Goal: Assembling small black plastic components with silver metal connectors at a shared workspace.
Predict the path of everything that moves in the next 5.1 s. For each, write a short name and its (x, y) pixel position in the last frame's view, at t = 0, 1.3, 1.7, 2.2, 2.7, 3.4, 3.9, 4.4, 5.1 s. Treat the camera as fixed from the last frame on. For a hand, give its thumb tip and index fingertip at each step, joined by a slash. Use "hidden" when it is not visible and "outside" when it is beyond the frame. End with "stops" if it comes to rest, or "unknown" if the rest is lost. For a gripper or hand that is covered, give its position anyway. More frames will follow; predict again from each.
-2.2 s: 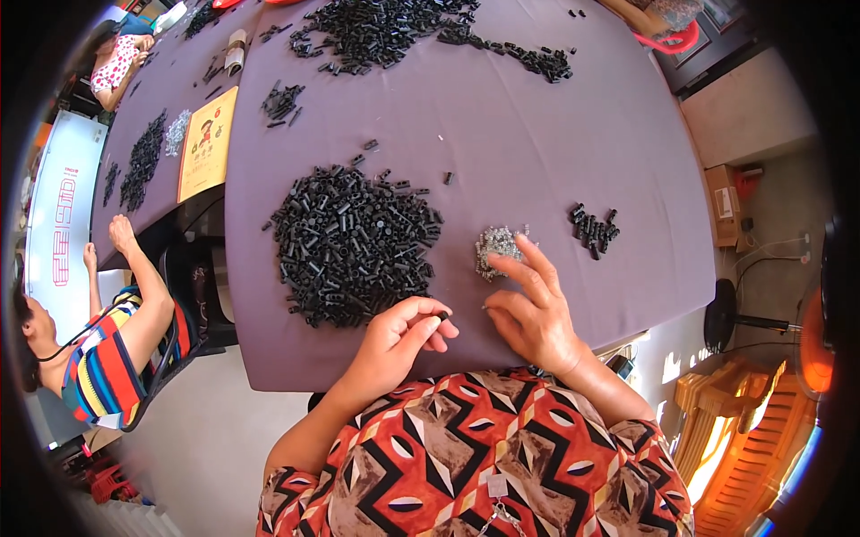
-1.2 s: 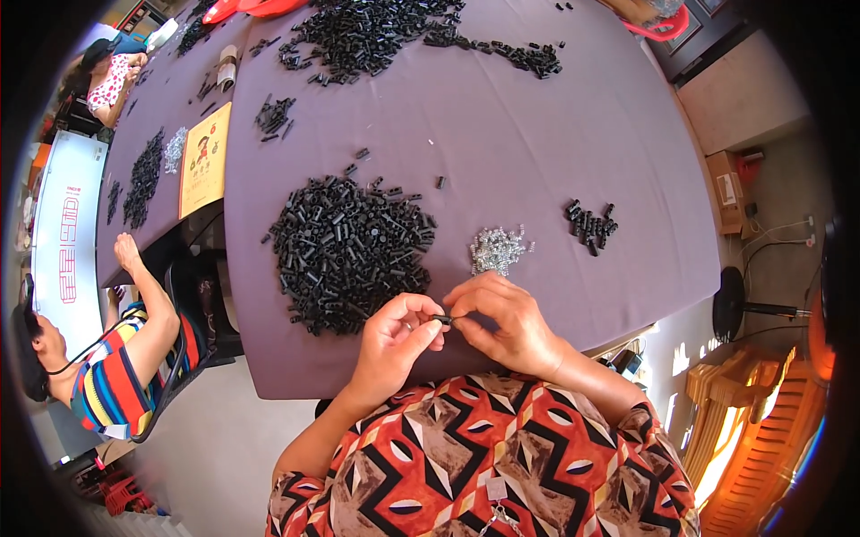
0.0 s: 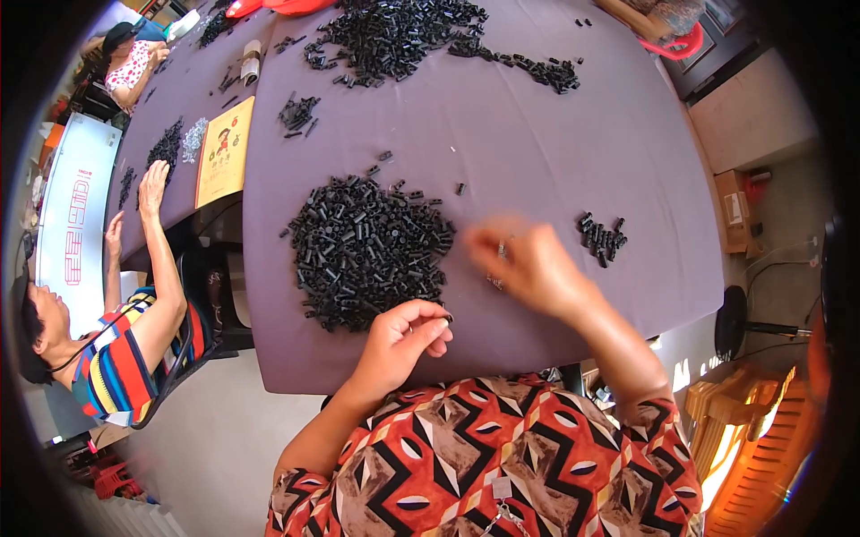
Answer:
left hand: (441, 327)/(448, 322) (447, 320)/(451, 311) (449, 325)/(453, 315) (447, 323)/(449, 316) (445, 318)/(449, 311) (441, 319)/(453, 313) (443, 314)/(452, 312) (452, 314)/(471, 305) (448, 314)/(470, 310)
right hand: (475, 263)/(469, 246) (464, 315)/(458, 309) (466, 319)/(462, 315) (461, 322)/(457, 316) (459, 319)/(448, 297) (460, 320)/(451, 305) (456, 329)/(445, 297) (454, 334)/(447, 300) (450, 340)/(444, 303)

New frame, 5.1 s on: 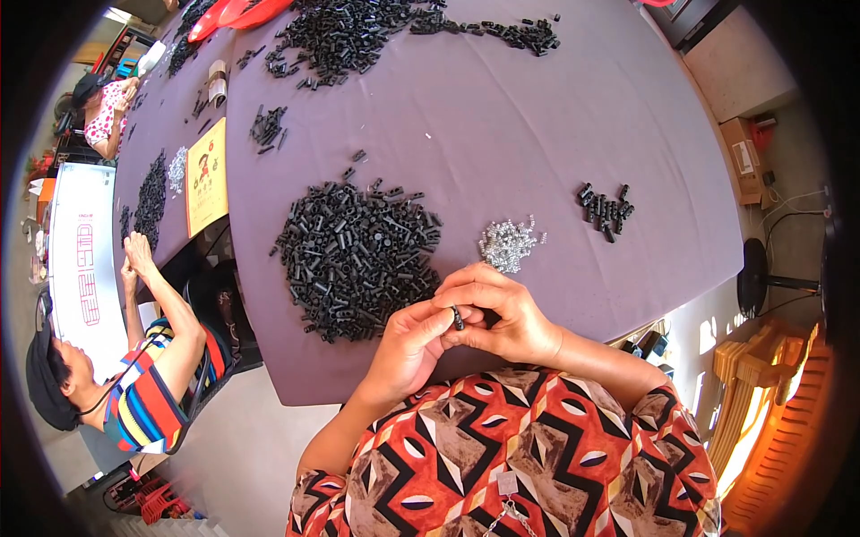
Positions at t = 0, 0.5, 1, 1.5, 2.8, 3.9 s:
left hand: (444, 314)/(467, 306) (450, 315)/(471, 311) (450, 321)/(473, 319) (447, 323)/(467, 317) (398, 268)/(394, 268) (278, 149)/(272, 155)
right hand: (451, 339)/(438, 303) (449, 344)/(439, 301) (448, 346)/(437, 305) (448, 346)/(436, 308) (580, 220)/(588, 189) (588, 220)/(593, 199)

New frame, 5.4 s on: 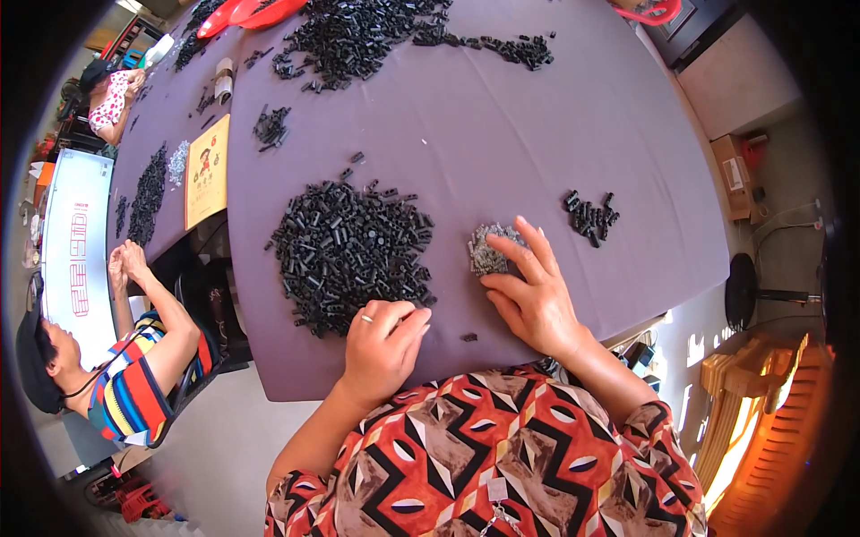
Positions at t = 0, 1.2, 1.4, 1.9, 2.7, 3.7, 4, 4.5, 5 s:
small black plastic socket: hidden hidden hidden hidden hidden hidden hidden (427, 278) (435, 298)
left hand: (424, 330)/(428, 318) (407, 299)/(408, 288) (405, 290)/(410, 279) (416, 305)/(414, 295) (427, 322)/(428, 304) (404, 250)/(406, 239) (414, 229)/(417, 217) (420, 284)/(417, 277) (430, 304)/(432, 290)
right hand: (497, 297)/(490, 282) (504, 293)/(502, 285) (506, 291)/(501, 284) (500, 298)/(496, 289) (473, 312)/(469, 307) (477, 307)/(476, 301) (477, 307)/(476, 300) (479, 305)/(475, 299) (472, 312)/(467, 303)

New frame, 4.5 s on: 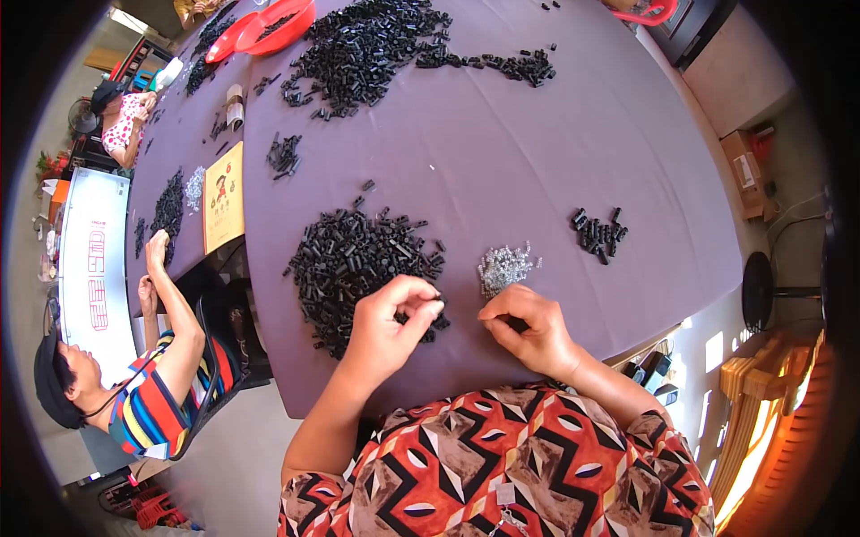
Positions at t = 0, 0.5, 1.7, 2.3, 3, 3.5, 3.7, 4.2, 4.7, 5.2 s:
small black plastic socket: (438, 299) (446, 319) (459, 361) (443, 339) (442, 335) (442, 339) (442, 336) (449, 337) (447, 334) (453, 325)
left hand: (432, 305)/(429, 298) (441, 325)/(443, 311) (458, 366)/(462, 354) (438, 345)/(443, 336) (438, 344)/(443, 332) (438, 346)/(443, 336) (437, 344)/(443, 333) (446, 344)/(450, 332) (446, 341)/(448, 333) (444, 330)/(449, 321)
right hand: (490, 324)/(485, 318) (483, 331)/(477, 323) (471, 366)/(465, 356) (491, 304)/(485, 292) (453, 301)/(448, 291) (446, 307)/(444, 299) (454, 305)/(448, 299) (463, 335)/(457, 332) (461, 333)/(455, 331) (451, 347)/(443, 307)

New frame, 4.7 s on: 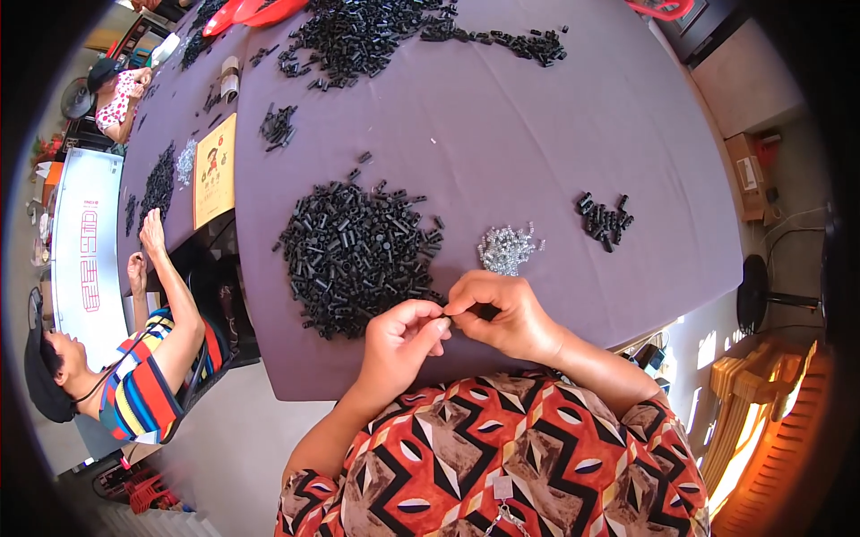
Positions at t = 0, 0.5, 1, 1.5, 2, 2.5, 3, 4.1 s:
left hand: (443, 323)/(444, 315) (441, 311)/(446, 303) (445, 317)/(463, 319) (454, 320)/(468, 320) (430, 234)/(437, 215) (438, 252)/(439, 242) (424, 278)/(425, 267) (424, 297)/(426, 279)
right hand: (458, 315)/(452, 313) (447, 330)/(441, 287) (448, 336)/(448, 301) (452, 334)/(453, 306) (573, 244)/(578, 210) (505, 297)/(501, 282) (505, 275)/(501, 263) (523, 261)/(520, 239)

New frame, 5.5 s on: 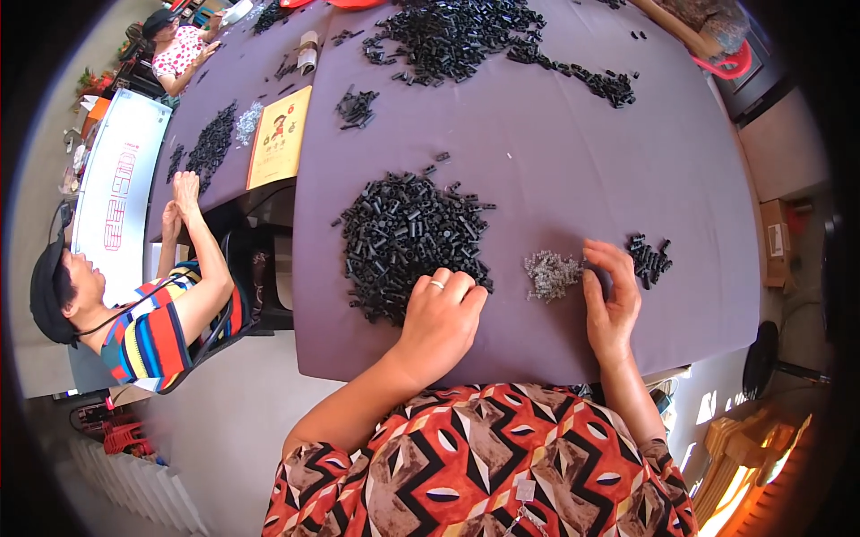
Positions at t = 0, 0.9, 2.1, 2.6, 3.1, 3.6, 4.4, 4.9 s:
small black plastic socket: hidden hidden (467, 279) (497, 335) (504, 312) (506, 310) (511, 314) (510, 329)
tiny silver metal connector: hidden hidden hidden hidden (583, 257) (558, 264) (521, 314) hidden
left hand: (478, 309)/(480, 297) (403, 230)/(406, 218) (457, 286)/(466, 271) (488, 336)/(499, 329) (492, 314)/(507, 307) (495, 313)/(510, 304) (502, 315)/(510, 308) (500, 323)/(510, 322)
right hand: (589, 276)/(588, 255) (589, 276)/(589, 258) (585, 275)/(586, 256) (600, 276)/(599, 261) (592, 261)/(593, 256) (568, 277)/(564, 264) (527, 321)/(528, 308) (522, 339)/(523, 318)

